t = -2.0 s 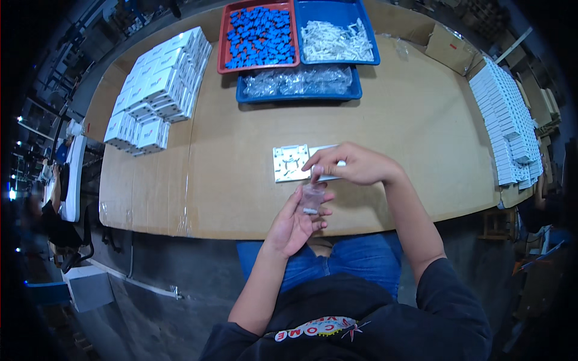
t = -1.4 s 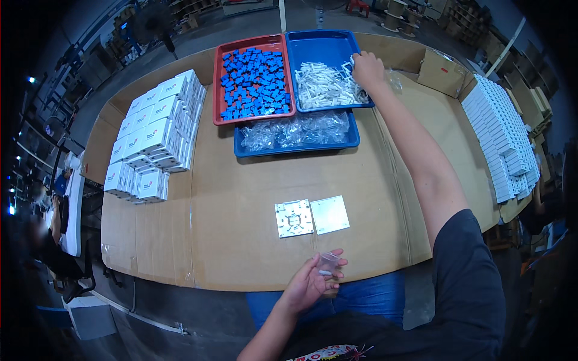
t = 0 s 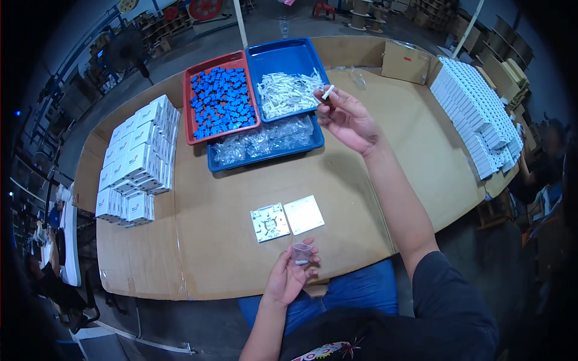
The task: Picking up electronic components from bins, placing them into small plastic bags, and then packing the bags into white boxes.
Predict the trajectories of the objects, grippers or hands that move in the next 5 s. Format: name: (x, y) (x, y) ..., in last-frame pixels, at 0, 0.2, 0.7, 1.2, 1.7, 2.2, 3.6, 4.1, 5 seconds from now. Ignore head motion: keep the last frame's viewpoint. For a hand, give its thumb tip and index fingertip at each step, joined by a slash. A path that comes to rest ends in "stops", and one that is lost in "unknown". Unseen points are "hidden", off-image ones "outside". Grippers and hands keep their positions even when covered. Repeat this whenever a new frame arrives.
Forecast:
small clear plastic bag: (302, 254) (295, 252) (298, 252) (296, 260) (297, 257) (297, 254) (303, 266) (296, 265) (289, 255)
white plastic wall plug: (328, 92) (316, 170) (306, 236) hidden hidden hidden hidden hidden hidden
thin white plastic sleeve: hidden hidden hidden hidden hidden hidden hidden (300, 72) (297, 236)
left hand: (288, 248)/(311, 241) (279, 248)/(300, 238) (283, 245)/(305, 240) (285, 251)/(303, 246) (282, 250)/(299, 241) (283, 248)/(301, 239) (287, 260)/(310, 251) (281, 260)/(305, 251) (273, 250)/(294, 240)
right hand: (334, 94)/(324, 90) (323, 171)/(316, 169) (313, 235)/(310, 230) (305, 254)/(300, 251) (294, 251)/(289, 255) (291, 242)/(289, 249) (294, 86)/(296, 84) (311, 80)/(306, 82) (310, 227)/(309, 224)

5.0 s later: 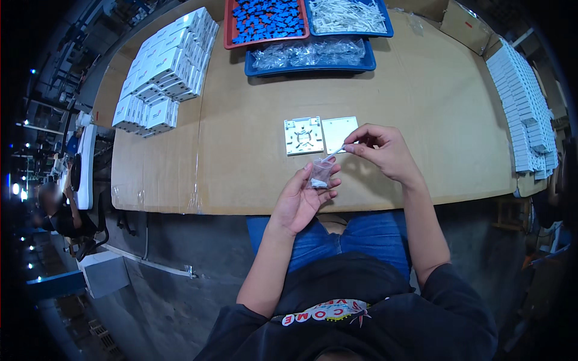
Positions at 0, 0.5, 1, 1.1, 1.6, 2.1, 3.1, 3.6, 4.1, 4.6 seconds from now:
left hand: (304, 164)/(328, 159) (308, 167)/(329, 166) (323, 171)/(334, 169) (323, 172)/(333, 168) (316, 168)/(317, 163) (311, 168)/(312, 165) (310, 170)/(310, 166) (313, 172)/(310, 167) (321, 174)/(319, 169) (324, 176)/(323, 172)
right hand: (351, 147)/(350, 143) (329, 168)/(325, 167) (339, 168)/(337, 162) (339, 169)/(336, 162) (335, 164)/(331, 147) (332, 164)/(330, 159) (332, 166)/(331, 162) (332, 169)/(332, 165) (331, 173)/(330, 168) (331, 174)/(329, 171)

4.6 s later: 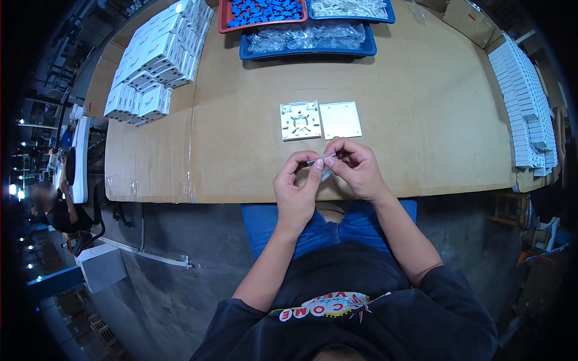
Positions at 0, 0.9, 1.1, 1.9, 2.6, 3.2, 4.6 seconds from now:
small clear plastic bag: (324, 166) (323, 162) (323, 162) (324, 167) (324, 162) (322, 160) (322, 154)
left hand: (320, 163)/(319, 158) (312, 159)/(311, 152) (312, 159)/(311, 153) (318, 163)/(316, 159) (317, 160)/(314, 154) (303, 153)/(316, 155) (318, 161)/(310, 144)
right hand: (327, 161)/(326, 158) (332, 158)/(332, 153) (330, 159)/(330, 153) (327, 163)/(326, 160) (329, 157)/(326, 154) (336, 160)/(328, 153) (327, 157)/(322, 146)

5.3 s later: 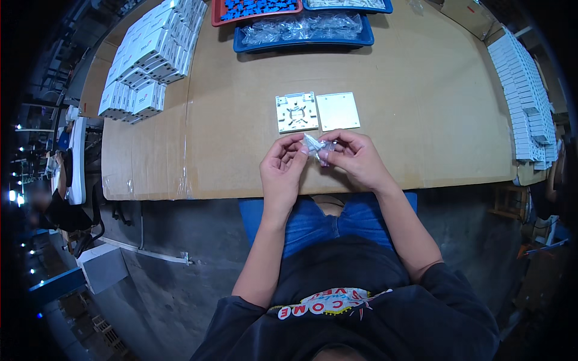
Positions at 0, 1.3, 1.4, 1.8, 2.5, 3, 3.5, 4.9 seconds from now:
small clear plastic bag: (317, 148) (313, 150) (314, 151) (311, 150) (314, 145) (311, 143) (305, 146) (298, 117)
left hand: (307, 151)/(302, 135) (306, 151)/(299, 134) (309, 152)/(301, 133) (301, 150)/(301, 135) (309, 156)/(300, 131) (296, 146)/(294, 139) (292, 150)/(285, 141) (289, 127)/(286, 118)
right hand: (324, 153)/(317, 141) (324, 150)/(322, 129) (324, 152)/(322, 131) (324, 148)/(324, 130) (328, 146)/(322, 132) (325, 146)/(324, 138) (321, 149)/(318, 143) (312, 121)/(310, 115)

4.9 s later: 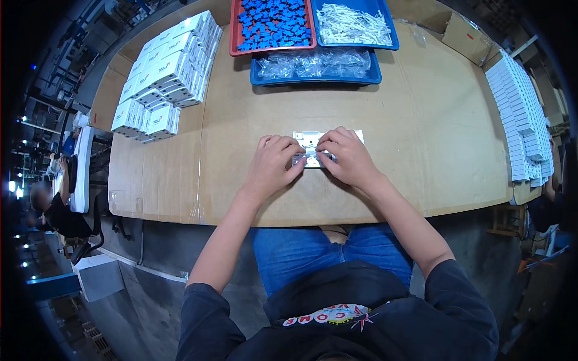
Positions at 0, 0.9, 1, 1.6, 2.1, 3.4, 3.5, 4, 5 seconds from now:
left hand: (302, 161)/(300, 153) (304, 170)/(305, 154) (304, 170)/(306, 154) (302, 167)/(306, 153) (301, 167)/(305, 152) (306, 168)/(309, 153) (307, 167)/(309, 152) (306, 170)/(306, 152) (313, 174)/(297, 142)
right hand: (323, 156)/(322, 151) (327, 159)/(327, 155) (327, 158)/(327, 155) (324, 156)/(324, 153) (323, 155)/(323, 152) (343, 142)/(335, 141) (339, 146)/(332, 145) (333, 158)/(329, 153) (296, 54)/(297, 61)

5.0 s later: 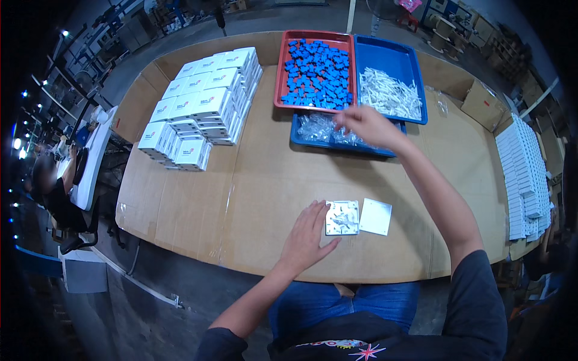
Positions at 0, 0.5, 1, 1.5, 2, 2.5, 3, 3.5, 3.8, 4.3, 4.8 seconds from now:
blue connector: hidden hidden (298, 42) (376, 87) (421, 145) (391, 190) (384, 196) (336, 208) (333, 209) stops
right hand: (339, 122)/(338, 127) (297, 44)/(301, 44) (296, 43)/(304, 40) (378, 100)/(386, 101) (424, 156)/(428, 138) (405, 193)/(380, 178) (399, 197)/(368, 183) (339, 215)/(340, 203) (336, 215)/(335, 204) (336, 225)/(336, 209) (354, 219)/(349, 201)

